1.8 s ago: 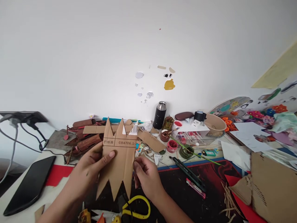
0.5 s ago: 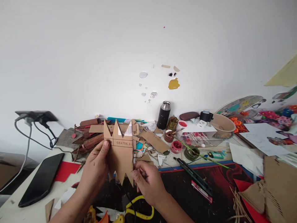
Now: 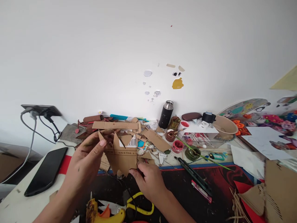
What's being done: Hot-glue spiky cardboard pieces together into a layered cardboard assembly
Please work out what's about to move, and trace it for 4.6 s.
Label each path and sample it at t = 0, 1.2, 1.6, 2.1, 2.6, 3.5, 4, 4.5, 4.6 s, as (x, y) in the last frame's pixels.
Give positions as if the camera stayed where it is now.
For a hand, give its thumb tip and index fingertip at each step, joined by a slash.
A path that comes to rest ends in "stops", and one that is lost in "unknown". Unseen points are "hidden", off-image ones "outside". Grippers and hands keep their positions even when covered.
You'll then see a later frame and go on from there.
spiky cardboard cutout: (122, 155) (116, 165) (117, 164) (116, 164) (116, 164) (118, 164) (117, 166) (125, 153) (127, 151)
left hand: (109, 140)/(111, 133) (109, 151)/(105, 155) (106, 148)/(102, 152) (100, 146)/(96, 150) (84, 136)/(88, 148) (104, 145)/(102, 147) (93, 140)/(92, 145) (74, 128)/(74, 135) (82, 127)/(80, 139)
right hand: (129, 169)/(136, 178) (128, 173)/(131, 178) (129, 172)/(133, 178) (130, 171)/(134, 177) (130, 171)/(134, 177) (130, 170)/(135, 177) (130, 172)/(133, 177) (134, 161)/(138, 172) (135, 161)/(138, 171)

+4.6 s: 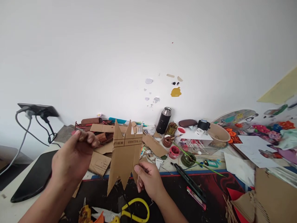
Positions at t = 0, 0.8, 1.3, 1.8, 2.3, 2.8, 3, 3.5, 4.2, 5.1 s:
spiky cardboard cutout: (125, 155) (142, 172) (142, 173) (119, 152) (116, 152) (116, 153) (116, 153) (103, 134) stops
yellow hot glue gun: (89, 217) (89, 217) (89, 217) (89, 217) (89, 217) (89, 217) (89, 217) (89, 217) outside (99, 181)
left hand: (84, 129)/(81, 141) (133, 178)/(148, 161) (133, 179)/(149, 163) (118, 148)/(118, 144) (110, 148)/(104, 145) (110, 146)/(103, 145) (111, 147)/(106, 145) (105, 136)/(101, 128) (105, 136)/(101, 128) (103, 134)/(101, 130)
right hand: (134, 165)/(136, 176) (126, 169)/(134, 185) (123, 170)/(126, 181) (133, 164)/(133, 174) (137, 160)/(134, 161) (137, 163)/(133, 162) (137, 163)/(133, 162) (134, 166)/(133, 175) outside/(99, 219) (119, 180)/(116, 188)

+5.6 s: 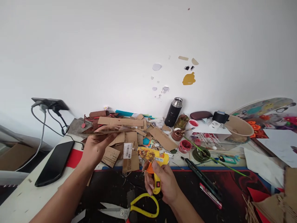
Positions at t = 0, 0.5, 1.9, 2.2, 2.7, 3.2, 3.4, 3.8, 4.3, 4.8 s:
spiky cardboard cutout: (111, 130) (119, 136) (125, 139) (125, 139) (125, 139) (124, 139) (123, 138) (120, 136) stops
yellow hot glue gun: (155, 161) (157, 165) (156, 168) stops
left hand: (118, 134)/(116, 131) (119, 135)/(119, 133) (127, 138)/(126, 136) (126, 138)/(127, 136) (125, 138)/(127, 136) (125, 138)/(126, 136) (124, 135)/(124, 136) (118, 134)/(120, 134) unknown
right hand: (152, 159)/(144, 173) (146, 167)/(140, 180) (141, 169)/(137, 185) (140, 169)/(137, 186) (139, 169)/(137, 189) (140, 170)/(137, 191) (139, 169)/(138, 193) (139, 170)/(136, 192) stops

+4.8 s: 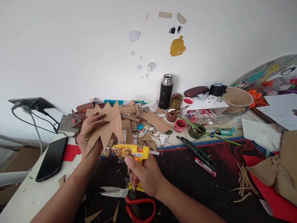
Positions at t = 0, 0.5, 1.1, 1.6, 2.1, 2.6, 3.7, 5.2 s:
spiky cardboard cutout: (107, 125) (107, 125) (110, 127) (111, 128) (113, 128) (110, 127) (101, 122) (108, 140)
yellow hot glue gun: (133, 153) (133, 154) (133, 153) (133, 153) (134, 152) (135, 151) (129, 158) (109, 195)
right hand: (124, 155)/(130, 174) (124, 156)/(130, 174) (124, 155)/(131, 175) (124, 154)/(131, 176) (123, 153)/(130, 172) (124, 152)/(130, 170) (117, 165)/(122, 176) (136, 145)/(128, 162)

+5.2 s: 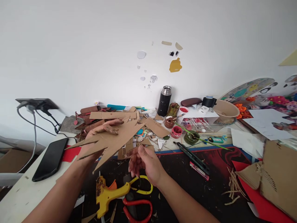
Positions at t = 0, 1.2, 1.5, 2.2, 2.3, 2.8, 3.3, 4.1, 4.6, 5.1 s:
spiky cardboard cutout: (114, 139) (150, 134) (150, 133) (150, 134) (150, 134) (150, 134) (147, 135) stops
left hand: (112, 132)/(115, 135) (129, 134)/(122, 148) (129, 137)/(121, 149) (128, 138)/(118, 148) (127, 138)/(118, 147) (122, 132)/(114, 143) (126, 145)/(127, 142) (125, 141)/(127, 143) stops
right hand: (139, 144)/(129, 161) (153, 131)/(154, 147) (153, 131)/(152, 148) (151, 132)/(151, 151) (150, 132)/(151, 151) (150, 132)/(152, 148) (149, 132)/(151, 146) (148, 133)/(151, 149) stops

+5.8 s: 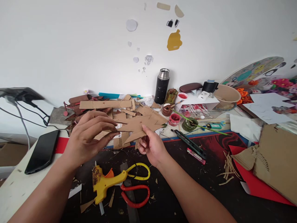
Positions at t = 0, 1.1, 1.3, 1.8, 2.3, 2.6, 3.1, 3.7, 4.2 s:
left hand: (117, 130)/(117, 131) (76, 108)/(63, 114) (60, 106)/(51, 113) (83, 104)/(76, 117) (116, 125)/(106, 136) (110, 126)/(113, 135) (117, 126)/(113, 145) (120, 130)/(111, 145) (107, 120)/(108, 117)

